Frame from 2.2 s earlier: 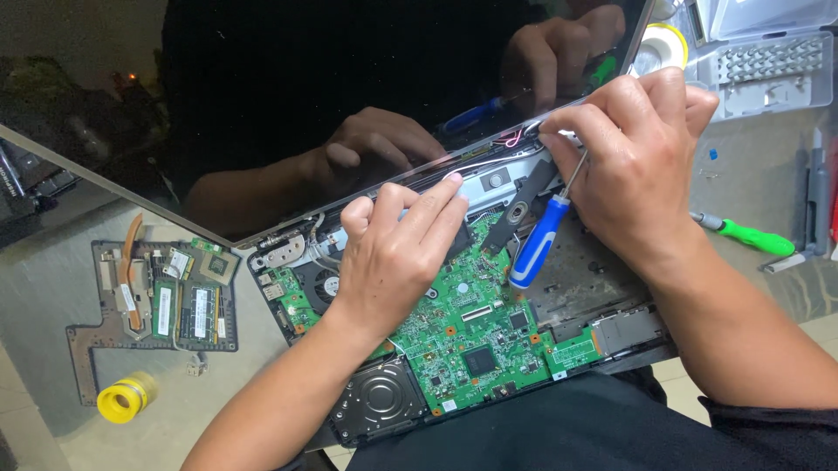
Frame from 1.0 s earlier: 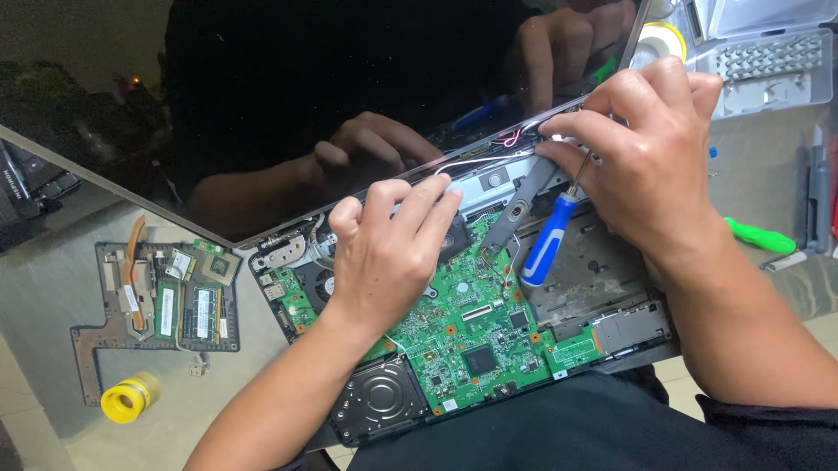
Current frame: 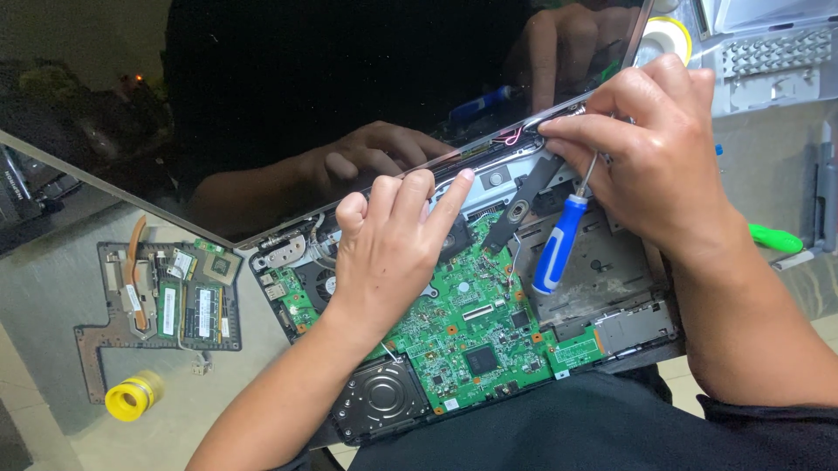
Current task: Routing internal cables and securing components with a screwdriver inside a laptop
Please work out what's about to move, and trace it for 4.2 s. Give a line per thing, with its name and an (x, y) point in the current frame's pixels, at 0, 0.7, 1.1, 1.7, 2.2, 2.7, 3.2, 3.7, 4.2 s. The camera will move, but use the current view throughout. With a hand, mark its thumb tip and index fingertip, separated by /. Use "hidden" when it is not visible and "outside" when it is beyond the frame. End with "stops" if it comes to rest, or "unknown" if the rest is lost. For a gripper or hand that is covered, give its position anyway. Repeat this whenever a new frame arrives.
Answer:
blue-handled screwdriver: (571, 217) (584, 232) (582, 223) (574, 225) (578, 223) (577, 223) (580, 222) (585, 221) (593, 228)
right hand: (542, 133)/(546, 131) (546, 164)/(541, 153) (546, 154)/(546, 142) (540, 161)/(532, 132) (542, 159)/(533, 133) (542, 158)/(530, 135) (545, 154)/(533, 128) (552, 153)/(548, 138) (554, 163)/(542, 148)

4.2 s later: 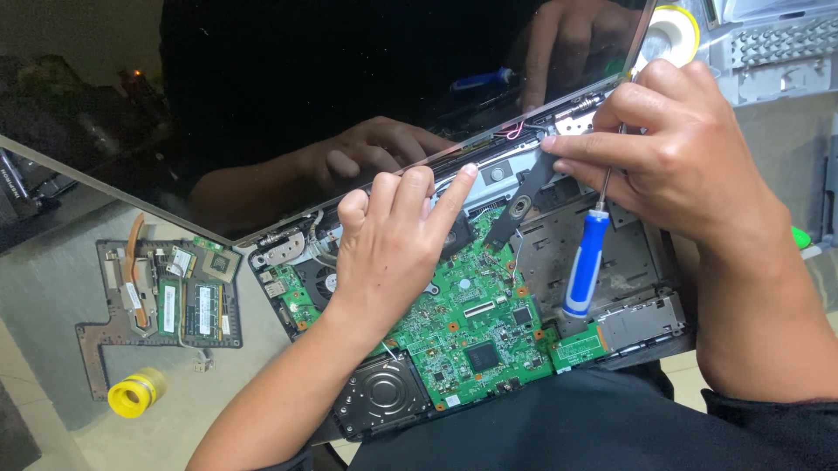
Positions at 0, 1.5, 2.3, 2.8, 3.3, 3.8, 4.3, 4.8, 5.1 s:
blue-handled screwdriver: (596, 225) (579, 242) (561, 233) (556, 229) (552, 228) stops
black speaker bar: (522, 201) (518, 206) (504, 185) (495, 175) stops
thin white cable: (499, 153) (490, 156) (481, 162) (473, 160) (472, 161) (472, 162) (482, 160) stops
left hand: (422, 204)/(467, 171) (415, 198)/(445, 179) (428, 192)/(440, 177) (426, 183)/(430, 193) (413, 193)/(431, 189) (412, 191)/(431, 195) (409, 196)/(441, 194) (421, 193)/(440, 203) (417, 195)/(442, 175)
right hand: (556, 158)/(544, 143) (536, 185)/(531, 166) (523, 173)/(533, 148) (522, 164)/(537, 144) (521, 166)/(536, 151) (521, 167)/(534, 154) (523, 166)/(534, 154) stops

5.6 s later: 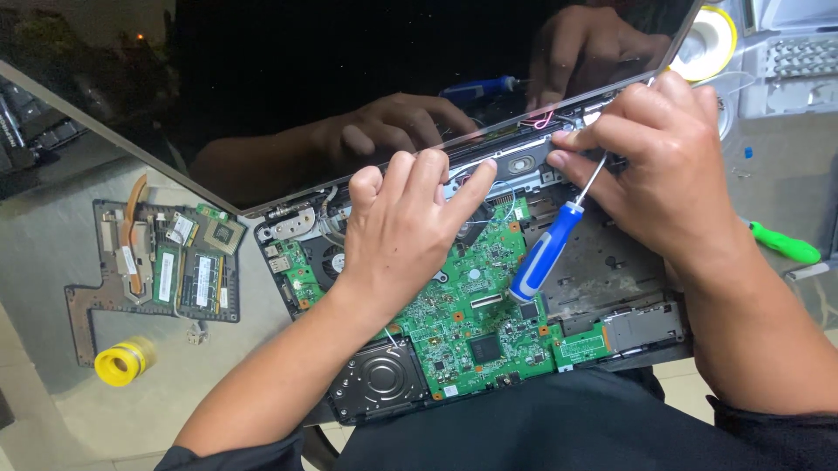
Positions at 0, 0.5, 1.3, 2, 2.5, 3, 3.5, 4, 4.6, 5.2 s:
blue-handled screwdriver: (566, 218) (612, 214) (585, 223) outside (731, 82) (717, 74) (695, 86) (719, 80) (780, 88) (740, 109)
left hand: (421, 187)/(485, 165) (427, 183)/(487, 163) (429, 183)/(489, 161) (443, 198)/(494, 173) (453, 199)/(497, 178) (445, 192)/(498, 172) (435, 187)/(498, 168) (438, 191)/(492, 174) (443, 195)/(494, 172) (433, 192)/(497, 168)
right hand: (549, 154)/(567, 146) (585, 155)/(603, 133) (563, 158)/(565, 144) (741, 99)/(728, 70) (622, 105)/(664, 114) (621, 100)/(663, 102) (590, 117)/(631, 119) (597, 101)/outside (712, 60)/outside (649, 91)/outside

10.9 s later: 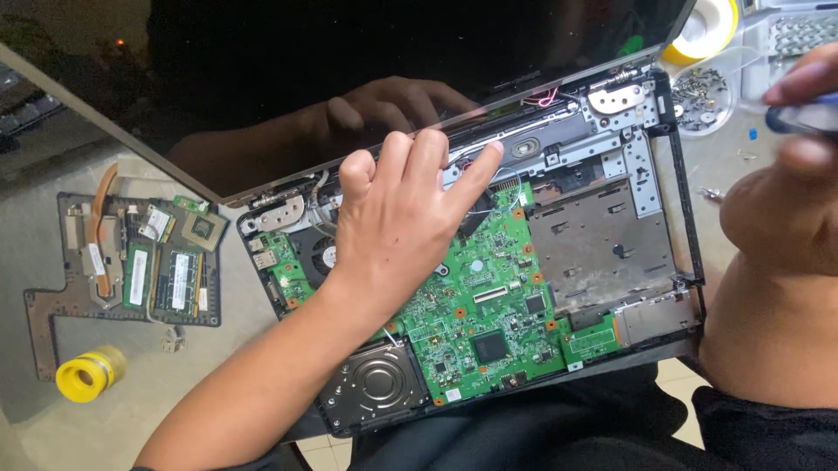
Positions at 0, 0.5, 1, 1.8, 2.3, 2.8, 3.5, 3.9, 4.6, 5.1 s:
blue-handled screwdriver: (805, 120) (579, 158) (577, 149) (564, 162) (562, 176) (555, 191) hidden hidden hidden hidden
black speaker bar: (528, 147) (518, 147) (510, 150) stops
thin white cable: (511, 132) (511, 132) (490, 138) (487, 140) (488, 139) (478, 141) (476, 146) stops
left hand: (424, 168)/(491, 147) (429, 165)/(494, 139) (430, 160)/(457, 145) (432, 159)/(457, 144) (428, 185)/(464, 147) (441, 177)/(458, 132) (435, 179)/(454, 151) (425, 186)/(451, 167) (433, 193)/(441, 194) (428, 190)/(431, 201)
right hand: (791, 121)/(804, 47) (538, 158)/(543, 120) (530, 150)/(541, 129) (535, 154)/(529, 142) (522, 164)/(535, 149) (526, 186)/(519, 150) (500, 209)/(484, 170) (496, 212)/(475, 161) stops

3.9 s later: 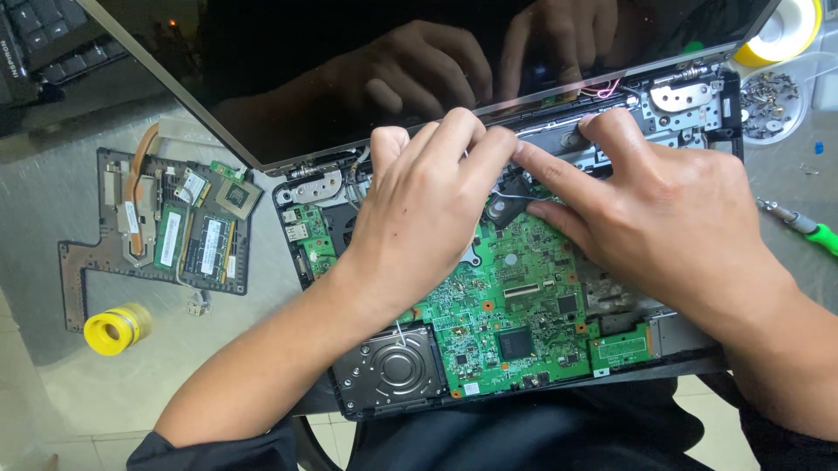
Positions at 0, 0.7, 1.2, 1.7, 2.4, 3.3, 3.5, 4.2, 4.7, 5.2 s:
blue-handled screwdriver: hidden hidden hidden hidden hidden hidden hidden (607, 199) (594, 201) (602, 167)
left hand: (473, 168)/(503, 150) (480, 176)/(489, 178) (474, 173)/(477, 184) (476, 174)/(487, 175) (480, 181)/(495, 170) (482, 181)/(487, 184) (485, 189)/(491, 186) (489, 188)/(504, 177) (481, 167)/(490, 171) (482, 157)/(492, 174)
right hand: (540, 203)/(526, 147) (540, 201)/(533, 152) (540, 204)/(529, 150) (535, 215)/(532, 148) (543, 204)/(533, 150) (522, 224)/(529, 148) (537, 219)/(537, 154) (579, 194)/(550, 131) (580, 195)/(544, 136) (569, 144)/(569, 126)

